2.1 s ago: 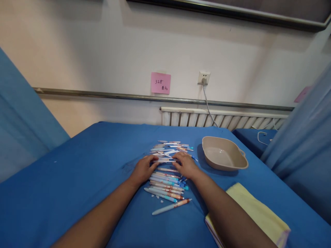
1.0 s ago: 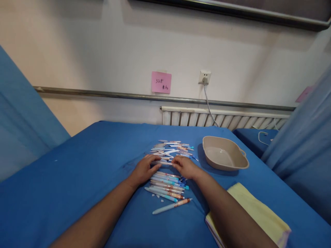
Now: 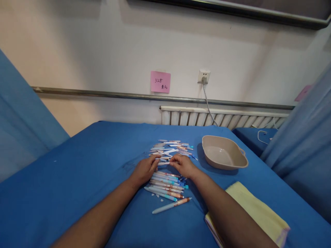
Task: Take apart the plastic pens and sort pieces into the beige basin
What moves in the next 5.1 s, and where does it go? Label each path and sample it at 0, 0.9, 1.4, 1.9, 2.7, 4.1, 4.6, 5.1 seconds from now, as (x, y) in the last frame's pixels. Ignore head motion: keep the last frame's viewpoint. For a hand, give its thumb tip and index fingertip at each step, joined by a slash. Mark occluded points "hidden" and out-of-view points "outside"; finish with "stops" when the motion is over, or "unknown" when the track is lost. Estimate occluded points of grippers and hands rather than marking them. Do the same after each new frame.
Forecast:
left hand: (159, 161)/(162, 156) (158, 162)/(159, 160) (156, 162)/(157, 159) (154, 161)/(156, 158) (161, 164)/(162, 165) (155, 157)/(156, 153) (157, 161)/(159, 156) (161, 167)/(164, 163)
right hand: (171, 164)/(170, 164) (181, 156)/(181, 157) (178, 163)/(177, 160) (170, 172)/(169, 168) (171, 165)/(171, 167) (177, 160)/(177, 159) (173, 171)/(171, 168) (175, 164)/(176, 169)

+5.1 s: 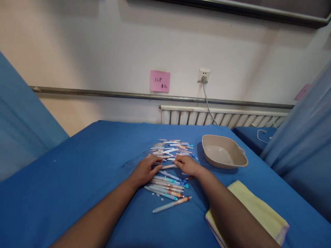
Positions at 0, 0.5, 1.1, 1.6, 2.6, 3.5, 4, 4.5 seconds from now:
peach and white pen: (168, 167) (165, 166) (161, 164) hidden hidden hidden hidden hidden
light blue pen with teal end: (169, 175) (169, 175) (169, 175) (167, 164) (165, 163) (161, 165) (160, 165) hidden
pale blue pen with dark blue end: hidden hidden (167, 172) (167, 172) (167, 172) (167, 172) (167, 172) (165, 163)
left hand: (161, 166)/(164, 162) (161, 166)/(163, 166) (160, 164)/(162, 163) (163, 167)/(165, 163) (159, 161)/(161, 155) (155, 164)/(159, 156) (155, 162)/(157, 155) (162, 166)/(164, 159)
right hand: (175, 164)/(176, 168) (175, 166)/(173, 166) (177, 166)/(177, 164) (169, 168)/(169, 169) (173, 163)/(172, 163) (173, 164)/(172, 159) (173, 166)/(173, 162) (171, 165)/(169, 165)

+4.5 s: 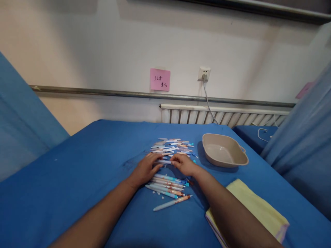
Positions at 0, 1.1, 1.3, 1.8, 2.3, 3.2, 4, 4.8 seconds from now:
left hand: (162, 165)/(164, 158) (160, 165)/(163, 160) (155, 161)/(158, 158) (164, 165)/(166, 164) (166, 166)/(167, 164) (158, 160)/(160, 158) (161, 163)/(164, 156) (163, 165)/(166, 156)
right hand: (172, 164)/(169, 164) (174, 162)/(173, 162) (179, 161)/(178, 160) (174, 163)/(172, 163) (173, 163)/(172, 163) (169, 176)/(166, 175) (172, 162)/(171, 165) (171, 165)/(172, 163)

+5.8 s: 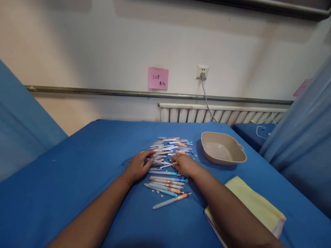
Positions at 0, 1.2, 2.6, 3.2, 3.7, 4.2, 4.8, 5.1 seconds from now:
light blue pen with teal grip: (163, 173) (160, 170) (156, 168) (156, 168) (165, 166) hidden hidden hidden
pink patterned pen: (165, 178) (165, 178) (165, 178) (165, 178) (165, 178) (164, 177) (165, 169) (164, 168)
peach patterned pen: (165, 182) (165, 182) (165, 182) (165, 182) (165, 182) (164, 179) (163, 174) (164, 178)
left hand: (154, 159)/(156, 154) (153, 158)/(155, 154) (153, 156)/(157, 153) (146, 154)/(149, 152) (161, 166)/(163, 165) (157, 167)/(160, 164) (159, 171)/(162, 167) (159, 169)/(162, 166)
right hand: (174, 166)/(172, 163) (171, 173)/(168, 173) (174, 160)/(174, 160) (176, 161)/(177, 160) (174, 166)/(172, 163) (170, 181)/(168, 176) (169, 172)/(170, 169) (170, 170)/(168, 169)

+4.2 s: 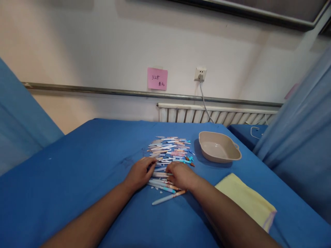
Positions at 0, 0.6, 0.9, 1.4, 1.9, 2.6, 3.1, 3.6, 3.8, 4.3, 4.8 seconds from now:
pink patterned pen: (162, 174) (164, 167) (163, 166) (163, 165) (161, 163) (155, 161) hidden hidden hidden hidden hidden
left hand: (156, 164)/(159, 162) (158, 169)/(161, 164) (158, 166)/(161, 164) (157, 166)/(162, 162) (153, 161)/(157, 159) (155, 162)/(155, 157) (157, 166)/(159, 160) (156, 165)/(159, 162) (157, 167)/(160, 162) (159, 167)/(160, 167) (160, 170)/(162, 159)
right hand: (168, 178)/(166, 174) (168, 170)/(168, 167) (169, 168)/(167, 167) (169, 167)/(168, 166) (171, 165)/(170, 164) (176, 162)/(175, 163) (182, 160)/(179, 161) (169, 173)/(167, 170) (169, 173)/(167, 171) (170, 170)/(169, 169) (170, 170)/(169, 168)

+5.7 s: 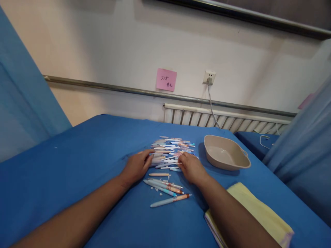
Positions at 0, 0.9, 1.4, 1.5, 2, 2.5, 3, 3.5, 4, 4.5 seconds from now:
white pen with orange pattern: (169, 184) (169, 184) (166, 175) (166, 172) (167, 170) (168, 177) (169, 173) (168, 172) (165, 170) (165, 172)
left hand: (153, 157)/(155, 152) (155, 159)/(156, 156) (156, 161)/(158, 158) (157, 161)/(159, 159) (161, 170)/(165, 167) (187, 212)/(192, 205) (115, 186)/(116, 188) (162, 156)/(164, 156) (159, 167)/(161, 168) (160, 168)/(163, 166)
right hand: (179, 164)/(179, 164) (179, 167)/(178, 163) (174, 178)/(172, 177) (174, 175)/(173, 174) (171, 173)/(172, 175) (171, 179)/(172, 180) (172, 175)/(172, 176) (173, 174)/(173, 175) (170, 172)/(170, 173) (171, 173)/(170, 174)

